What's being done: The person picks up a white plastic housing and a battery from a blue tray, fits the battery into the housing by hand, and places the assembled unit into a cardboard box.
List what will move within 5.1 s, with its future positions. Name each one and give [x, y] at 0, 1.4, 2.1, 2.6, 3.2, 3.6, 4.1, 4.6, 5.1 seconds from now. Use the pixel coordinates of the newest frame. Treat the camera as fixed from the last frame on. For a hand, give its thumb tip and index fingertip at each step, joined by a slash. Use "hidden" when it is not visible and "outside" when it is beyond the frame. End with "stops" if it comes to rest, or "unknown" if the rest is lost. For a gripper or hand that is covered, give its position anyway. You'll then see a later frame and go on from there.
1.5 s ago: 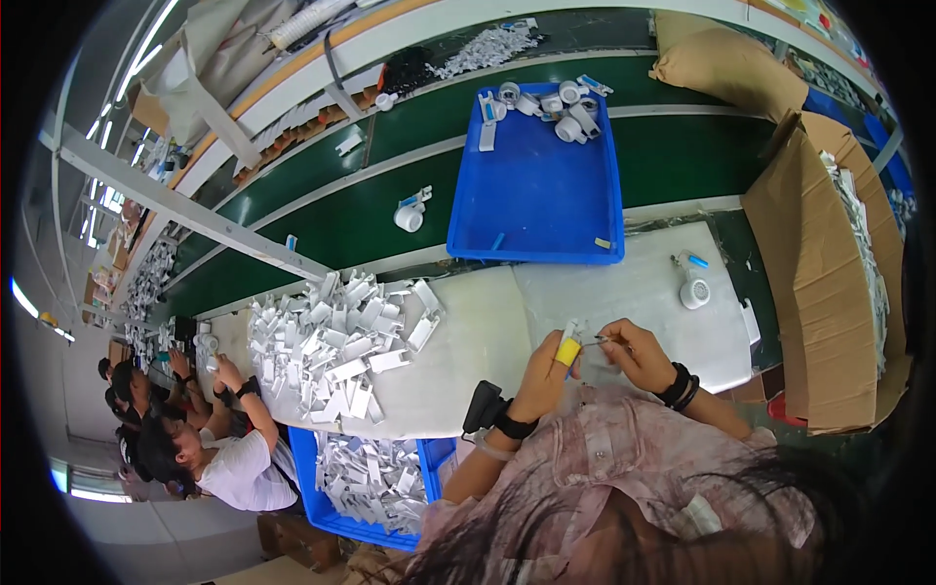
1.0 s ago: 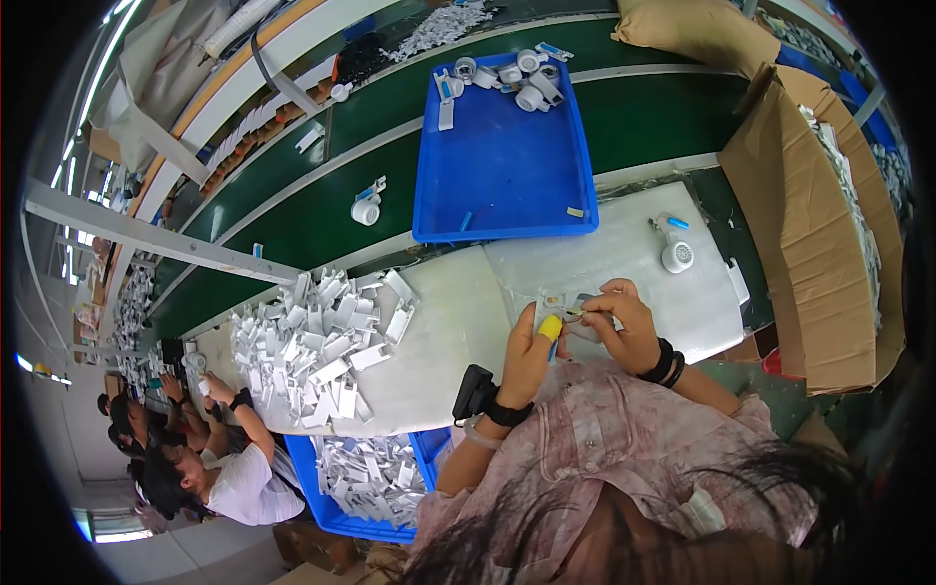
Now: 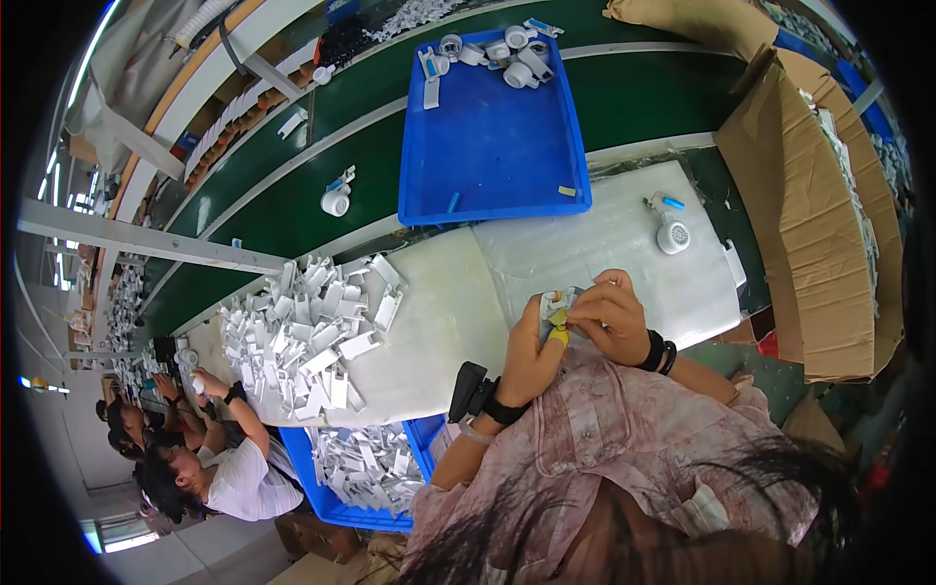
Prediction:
white mini fan housing with blue battery: [560, 306] [557, 305] [558, 302] [557, 303] [557, 305] [558, 304] [570, 306] [579, 315] [582, 320]
left hand: [557, 330]/[560, 299] [562, 323]/[558, 302] [568, 331]/[552, 295] [568, 333]/[555, 299] [568, 334]/[557, 305] [567, 334]/[561, 305] [557, 325]/[560, 310] [545, 328]/[540, 316] [543, 334]/[540, 321]
right hand: [572, 321]/[575, 314] [577, 320]/[577, 317] [574, 325]/[578, 323] [573, 326]/[577, 322] [574, 328]/[576, 322] [575, 329]/[576, 323] [577, 296]/[566, 280] [570, 303]/[568, 289] [573, 308]/[572, 295]

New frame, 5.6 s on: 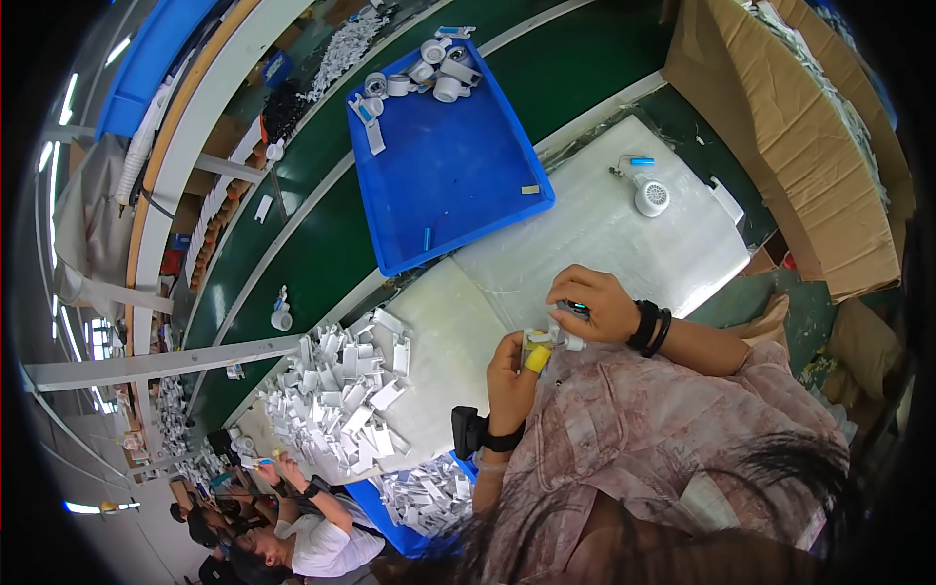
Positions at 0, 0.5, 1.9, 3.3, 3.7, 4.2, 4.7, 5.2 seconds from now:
white mini fan housing with blue battery: [551, 339] [549, 338] [334, 249] [262, 322] stops
white mini fan housing with blue battery: [452, 83] [452, 83] [451, 83] [515, 334] [528, 361] [500, 330] [503, 334] [515, 335]
black test cable with indicator plug: [575, 307] [576, 307] hidden hidden hidden [543, 286] hidden hidden
left hand: [542, 351]/[537, 334] [542, 352]/[535, 335] [324, 267]/[323, 266] [514, 312]/[518, 293] [532, 354]/[524, 319] [499, 315]/[506, 291] [520, 337]/[517, 305] [530, 341]/[532, 311]
right hand: [560, 316]/[555, 302] [558, 314]/[556, 303] [484, 99]/[484, 93] [538, 289]/[522, 295] [561, 345]/[553, 347] [544, 298]/[540, 290] [546, 324]/[542, 321] [550, 326]/[547, 323]

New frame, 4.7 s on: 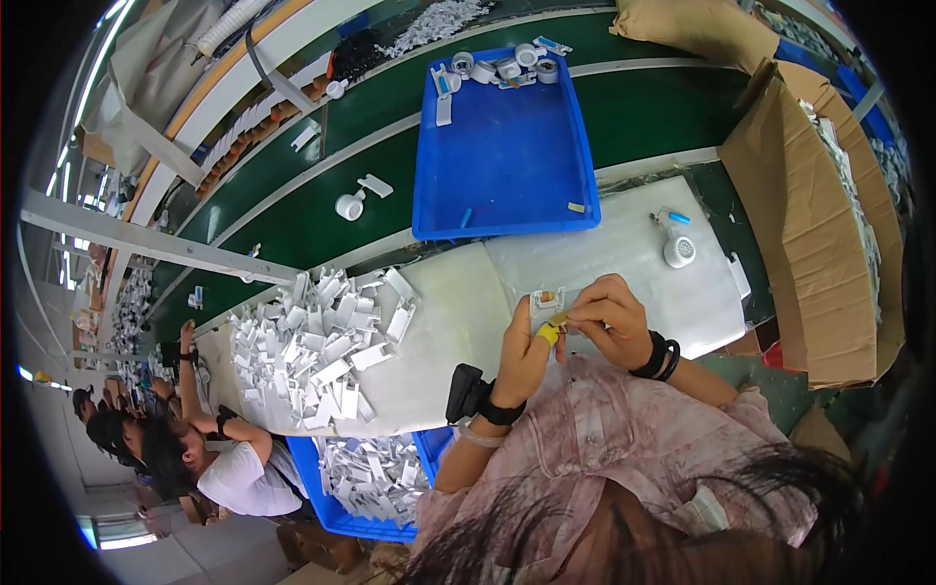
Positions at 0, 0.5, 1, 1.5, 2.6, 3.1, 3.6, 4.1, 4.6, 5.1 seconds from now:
white mini fan housing with blue battery: [551, 312] [563, 315] [565, 313] [567, 313] [566, 313] [573, 311] [572, 322] stops
black test cable with indicator plug: hidden hidden hidden hidden hidden hidden [596, 303] [595, 306] [595, 306] [589, 276]
left hand: [545, 328]/[553, 298] [555, 334]/[566, 307] [562, 333]/[562, 302] [562, 337]/[562, 308] [566, 330]/[572, 318] [574, 327]/[569, 318] [557, 339]/[553, 328] stops
right hand: [575, 322]/[576, 316] [578, 325]/[579, 320] [578, 326]/[578, 319] [579, 328]/[579, 322] [581, 329]/[581, 324] [579, 301]/[565, 288] [576, 301]/[579, 292] stops

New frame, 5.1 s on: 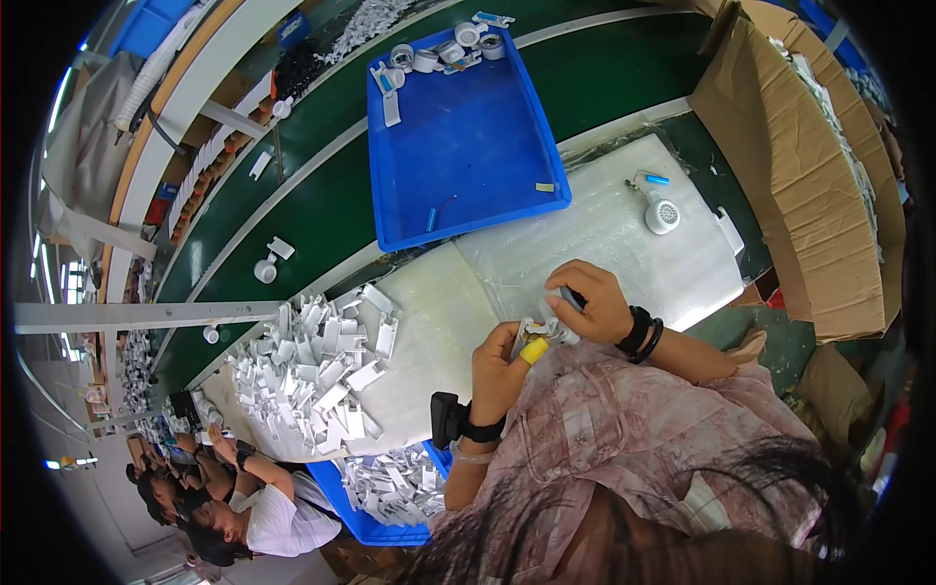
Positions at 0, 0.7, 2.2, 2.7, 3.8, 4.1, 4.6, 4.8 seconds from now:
white mini fan housing with blue battery: [544, 332] [318, 244] [290, 282] stops
white mini fan housing with blue battery: [388, 78] [388, 78] [489, 249] [518, 315] [528, 290] [534, 290] [540, 295] [540, 296]
black test cable with indicator plug: [565, 265] [551, 224] [510, 247] [535, 298] [540, 308] [544, 312] stops
left hand: [540, 343]/[535, 326] [340, 258]/[336, 257] [455, 234]/[460, 221] [504, 327]/[517, 302] [514, 314]/[517, 285] [526, 323]/[528, 282] [531, 330]/[537, 291] [530, 331]/[537, 294]

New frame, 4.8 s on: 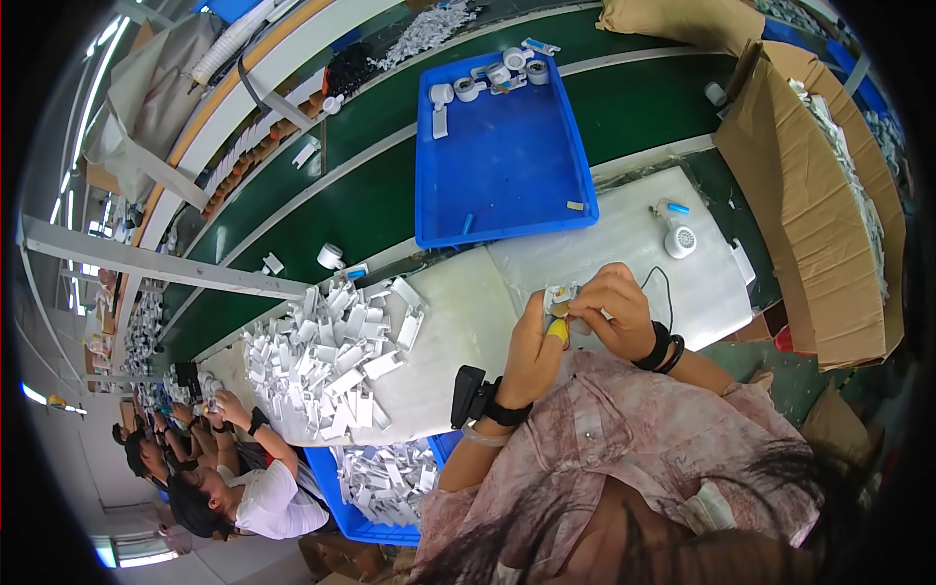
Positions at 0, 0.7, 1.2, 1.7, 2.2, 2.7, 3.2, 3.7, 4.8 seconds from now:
white mini fan housing with blue battery: [563, 304] [563, 306] [566, 304] [586, 335] [561, 321] [564, 325] [562, 325] [563, 325] [387, 253]
black test cable with indicator plug: [572, 312] [576, 315] [582, 298] [621, 336] [594, 301] [596, 302] [594, 304] [595, 304] [652, 185]
left hand: [554, 326]/[564, 292] [560, 317]/[560, 301] [549, 313]/[559, 299] [585, 340]/[581, 318] [558, 327]/[549, 310] [560, 334]/[552, 318] [558, 335]/[553, 316] [559, 335]/[553, 317] [371, 254]/[374, 254]
right hand: [577, 312]/[576, 303] [577, 311]/[575, 303] [576, 308]/[573, 296] [585, 336]/[558, 333] [574, 303]/[575, 298] [576, 301]/[581, 290] [576, 303]/[580, 292] [575, 303]/[580, 292] [649, 186]/[650, 179]

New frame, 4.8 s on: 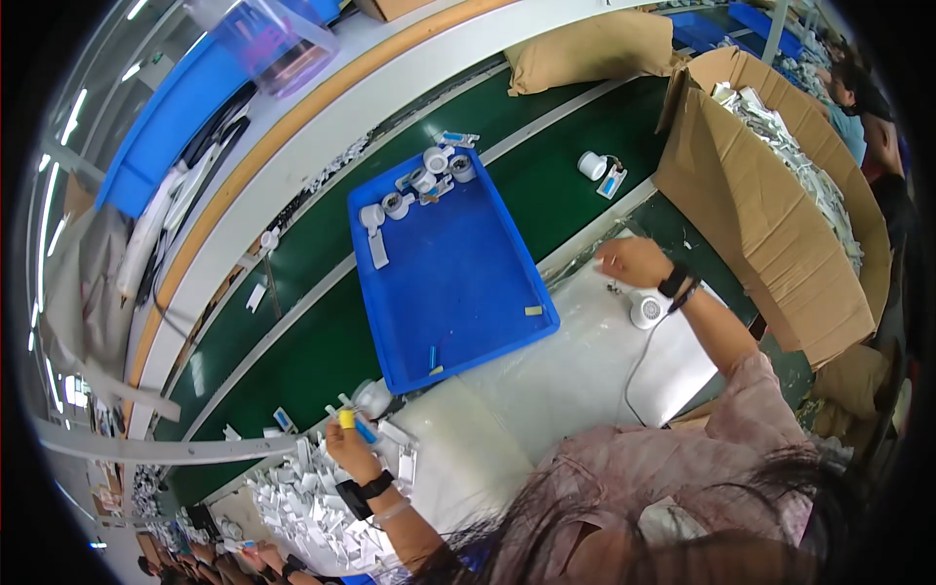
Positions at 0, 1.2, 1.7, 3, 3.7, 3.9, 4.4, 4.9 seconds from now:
white mini fan housing with blue battery: [363, 408] [326, 400] stops
white mini fan housing with blue battery: [600, 171] [606, 232] [556, 454] [528, 468] [538, 464] [545, 463] [549, 461] [552, 457]
black test cable with indicator plug: [607, 268] [609, 224] [568, 419] [553, 446] stops
left hand: [349, 410]/[351, 409] [448, 397]/[441, 378] [577, 435]/[539, 397] [511, 446]/[518, 424] [543, 457]/[540, 428] [547, 459]/[543, 428] [553, 459]/[553, 431] [556, 456]/[554, 432]
right hand: [604, 270]/[603, 261] [598, 211]/[605, 222] [563, 412]/[568, 421] [569, 449]/[554, 445] [568, 446]/[564, 441] stops

